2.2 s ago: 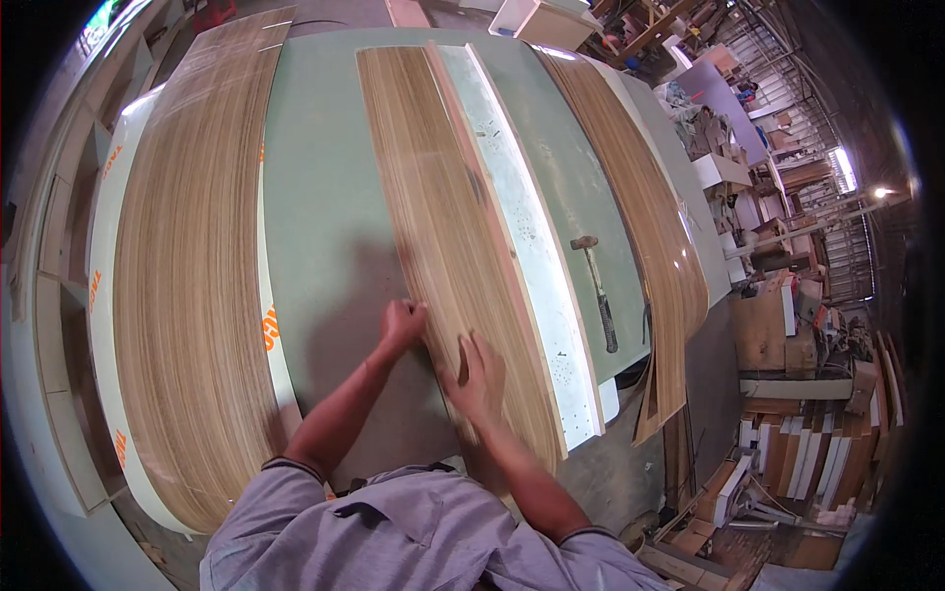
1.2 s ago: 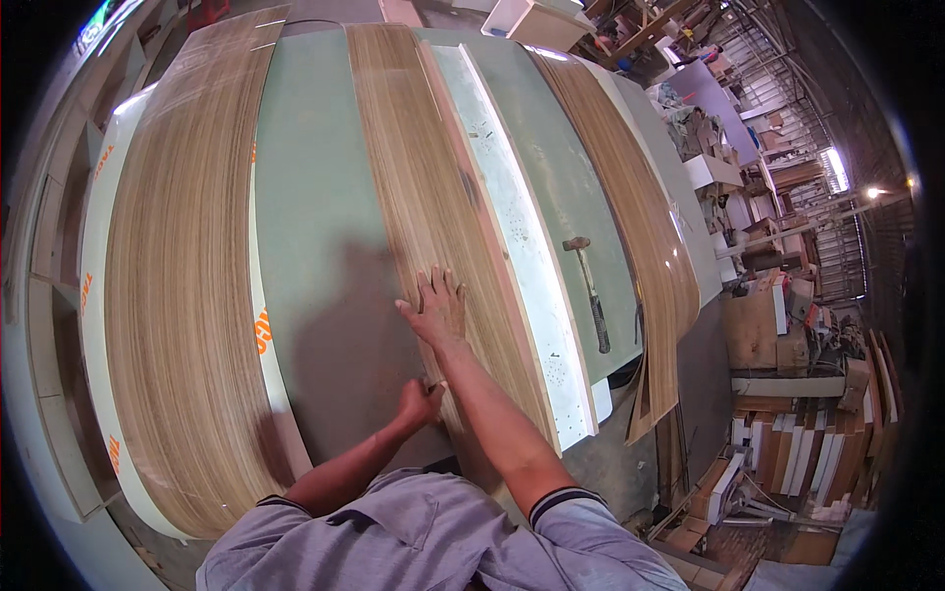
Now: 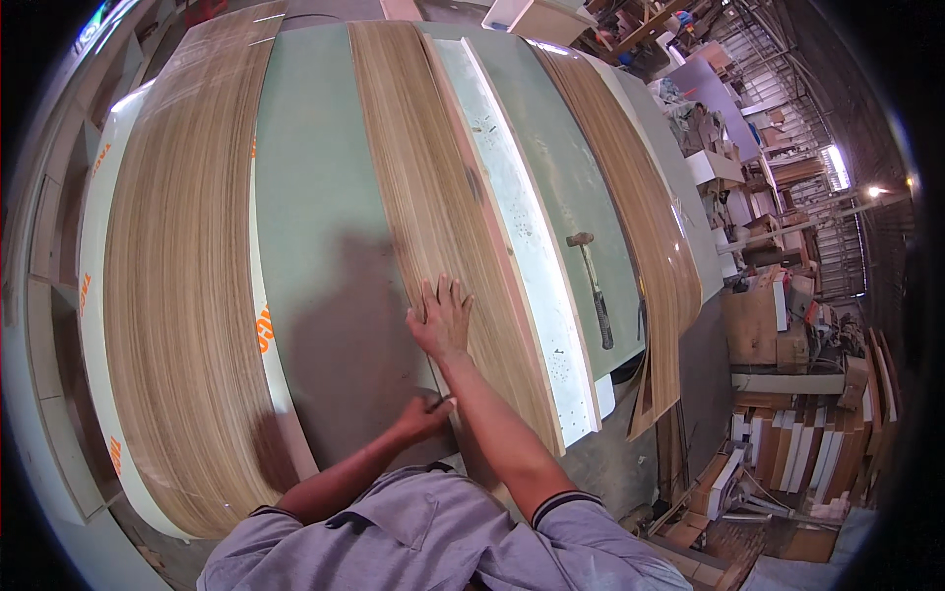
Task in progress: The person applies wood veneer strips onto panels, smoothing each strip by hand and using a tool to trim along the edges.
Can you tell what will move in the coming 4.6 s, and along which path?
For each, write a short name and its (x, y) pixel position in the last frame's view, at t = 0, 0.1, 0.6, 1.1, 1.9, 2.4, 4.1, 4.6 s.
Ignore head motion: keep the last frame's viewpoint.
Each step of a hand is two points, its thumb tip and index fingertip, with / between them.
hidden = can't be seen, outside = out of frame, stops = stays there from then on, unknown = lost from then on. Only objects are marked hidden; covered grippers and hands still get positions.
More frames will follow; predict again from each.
long wood-grain veneer strip: (440, 236) (444, 235) (439, 226) (431, 218) (429, 200) (432, 185) (410, 112) (400, 179)
left hand: (449, 397)/(439, 410) (452, 386)/(438, 396) (413, 274)/(401, 286) (395, 283)/(389, 292) (423, 300)/(411, 310) (427, 296)/(413, 294) (382, 140)/(366, 141) (359, 258)/(351, 266)
right hand: (414, 309)/(430, 275) (408, 294)/(428, 260) (437, 389)/(461, 352) (424, 338)/(441, 303) (434, 352)/(458, 323) (422, 331)/(444, 300) (502, 454)/(507, 439) (518, 444)/(523, 430)

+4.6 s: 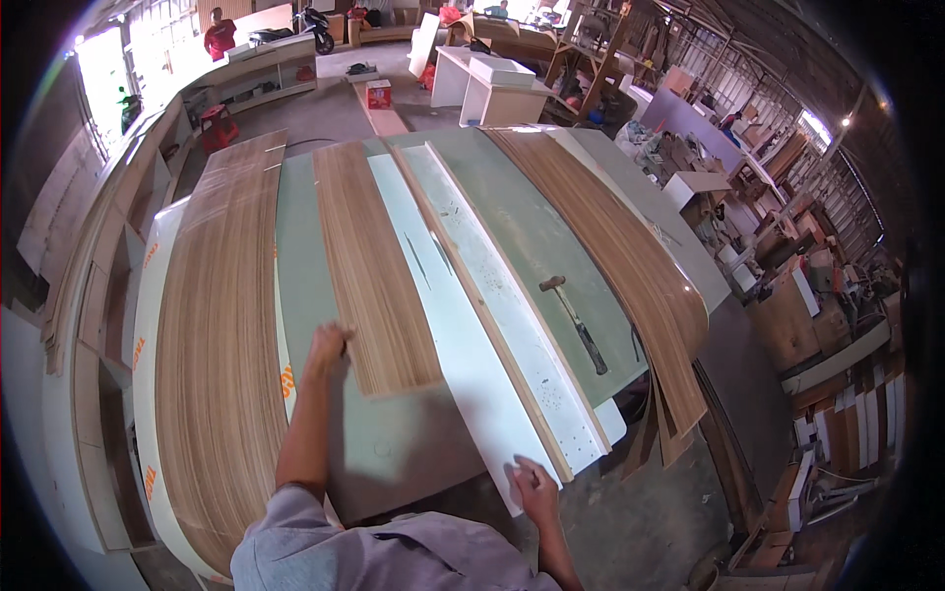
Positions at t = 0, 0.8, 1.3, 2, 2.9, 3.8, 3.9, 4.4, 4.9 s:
long wood-grain veneer strip: (369, 259) (450, 448) (466, 469) (461, 506) (492, 516) (498, 461) (492, 459) (492, 447) (491, 436)
left hand: (347, 325)/(342, 334) (459, 500)/(462, 490) (468, 512)/(470, 503) (455, 535)/(473, 524) (425, 451)/(431, 445) (444, 395)/(420, 400) (440, 391)/(415, 398) (440, 388)/(416, 396) (432, 373)/(411, 382)
right hand: (510, 469)/(517, 458) (589, 577)/(588, 562) outside (597, 587)/(599, 575) outside (597, 582)/(604, 588) (594, 579)/(601, 587) (598, 572)/(603, 578) (587, 566)/(593, 573)

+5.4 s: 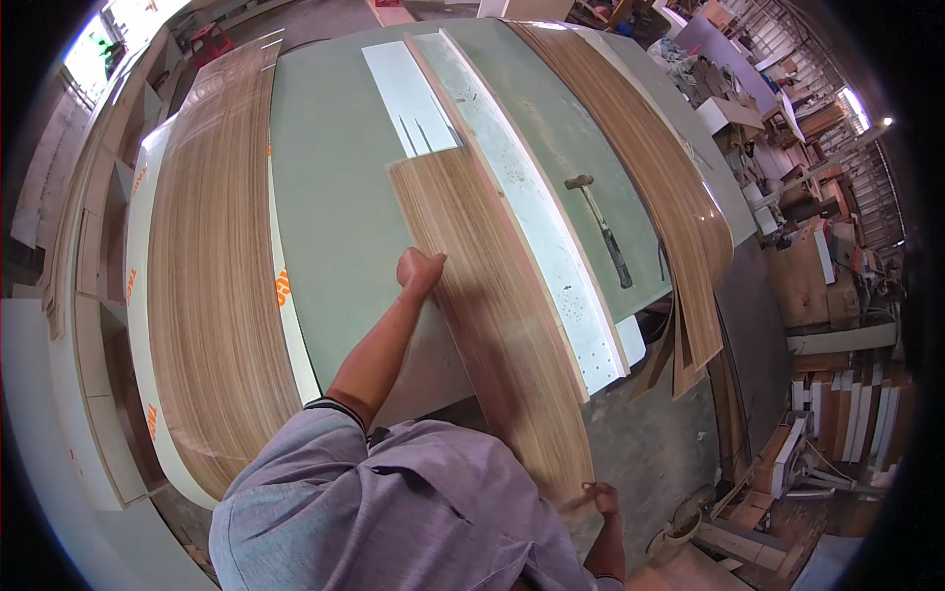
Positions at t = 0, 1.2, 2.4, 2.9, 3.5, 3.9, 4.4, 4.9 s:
long wood-grain veneer strip: (499, 322) (469, 239) (454, 202) (441, 197) (451, 196) (445, 192) (443, 191) (440, 184)
left hand: (446, 251)/(423, 260) (412, 218)/(399, 228) (419, 209)/(408, 221) (445, 320)/(441, 331) (444, 258)/(436, 272) (419, 208)/(409, 220) (452, 323)/(446, 335) (432, 245)/(426, 259)
right hand: (586, 482)/(589, 487) (442, 295)/(453, 267) (452, 330)/(469, 301) (430, 264)/(446, 240) (451, 289)/(469, 268) (448, 320)/(464, 292) (425, 258)/(440, 232) (439, 282)/(459, 252)

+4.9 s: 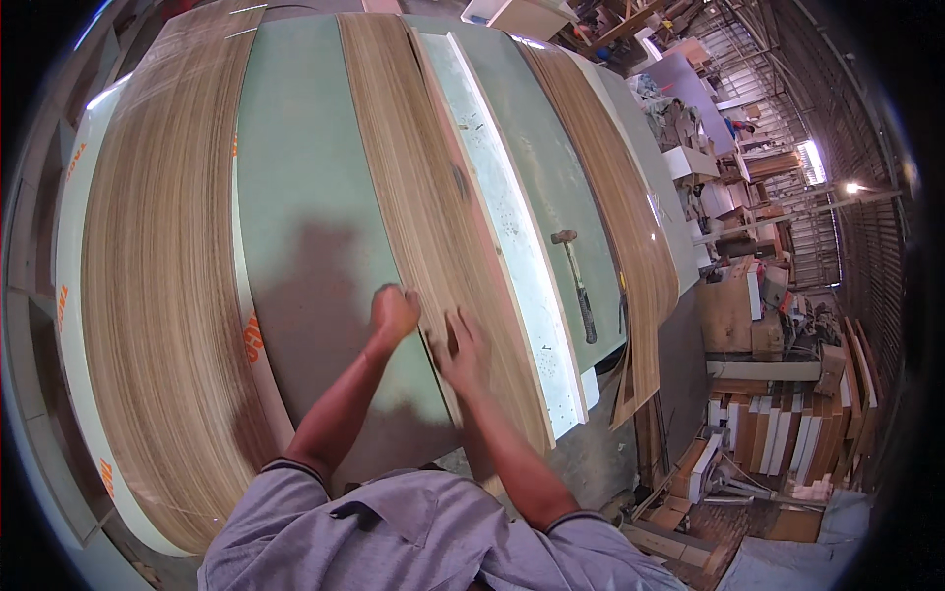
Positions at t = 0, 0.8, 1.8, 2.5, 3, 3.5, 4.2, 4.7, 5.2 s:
long wood-grain veneer strip: (434, 225) (427, 221) (430, 205) (415, 181) (405, 148) (407, 121) (388, 145) (405, 335) (438, 406)
left hand: (414, 287)/(404, 299) (412, 333)/(399, 340) (403, 245)/(389, 258) (435, 340)/(419, 345) (401, 248)/(390, 254) (398, 195)/(382, 205) (362, 235)/(349, 248) (460, 500)/(455, 494) (444, 460)/(445, 448)
right hand: (430, 339)/(453, 308) (411, 301)/(428, 272) (428, 362)/(447, 331) (402, 277)/(422, 250) (440, 343)/(447, 329) (480, 442)/(485, 431) (512, 456)/(509, 449) (498, 459)/(499, 442) (541, 536)/(539, 521)

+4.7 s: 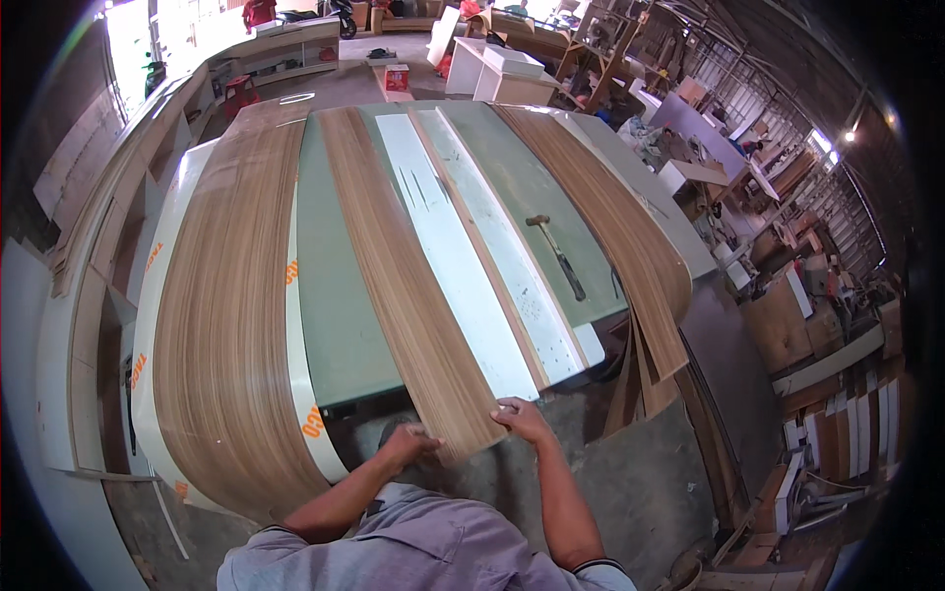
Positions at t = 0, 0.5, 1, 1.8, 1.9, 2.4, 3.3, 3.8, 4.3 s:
long wood-grain veneer strip: (391, 266) (427, 345) (463, 368) (426, 350) (434, 362) (454, 403) (479, 372) (476, 359) (475, 346)
left hand: (443, 437)/(442, 437) (436, 407)/(443, 405) (464, 428)/(469, 422) (464, 515)/(470, 488) (445, 480)/(458, 461) (485, 508)/(485, 497) (435, 307)/(430, 314) (436, 296)/(422, 308) (433, 288)/(418, 298)
right hand: (493, 410)/(497, 401) (566, 535)/(565, 521) (622, 555)/(632, 549) (537, 470)/(535, 461) (531, 491)/(530, 484) (520, 466)/(524, 467) (567, 502)/(571, 508) (567, 494)/(570, 505) (563, 486)/(566, 496)

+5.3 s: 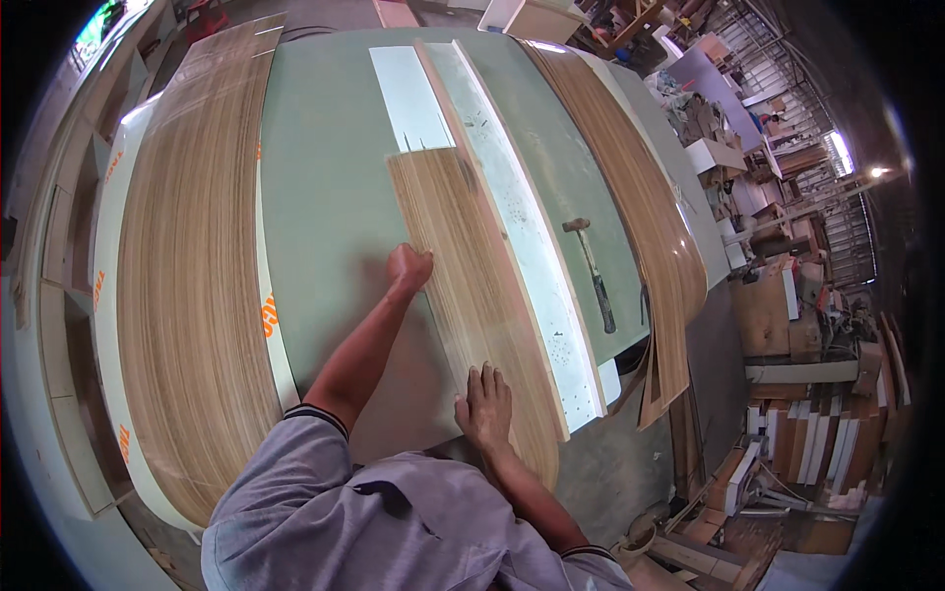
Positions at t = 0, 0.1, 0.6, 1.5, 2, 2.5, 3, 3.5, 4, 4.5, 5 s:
long wood-grain veneer strip: (478, 303) (474, 295) (466, 269) (446, 237) (439, 227) (449, 223) (440, 223) (441, 214) (438, 213) (436, 210) (443, 203)
left hand: (430, 248)/(411, 253) (426, 238)/(408, 243) (410, 271)/(399, 277) (418, 245)/(408, 252) (413, 275)/(402, 279) (453, 324)/(445, 339) (407, 220)/(396, 232) (451, 344)/(441, 359) (427, 267)/(416, 282) (416, 240)/(407, 256) (462, 344)/(451, 353)
right hand: (460, 397)/(476, 367) (456, 382)/(468, 355) (440, 319)/(451, 295) (447, 353)/(465, 326) (432, 306)/(446, 284) (420, 257)/(438, 237) (441, 352)/(458, 325) (418, 266)/(437, 243) (435, 320)/(457, 294) (433, 315)/(452, 290) (415, 247)/(436, 226)

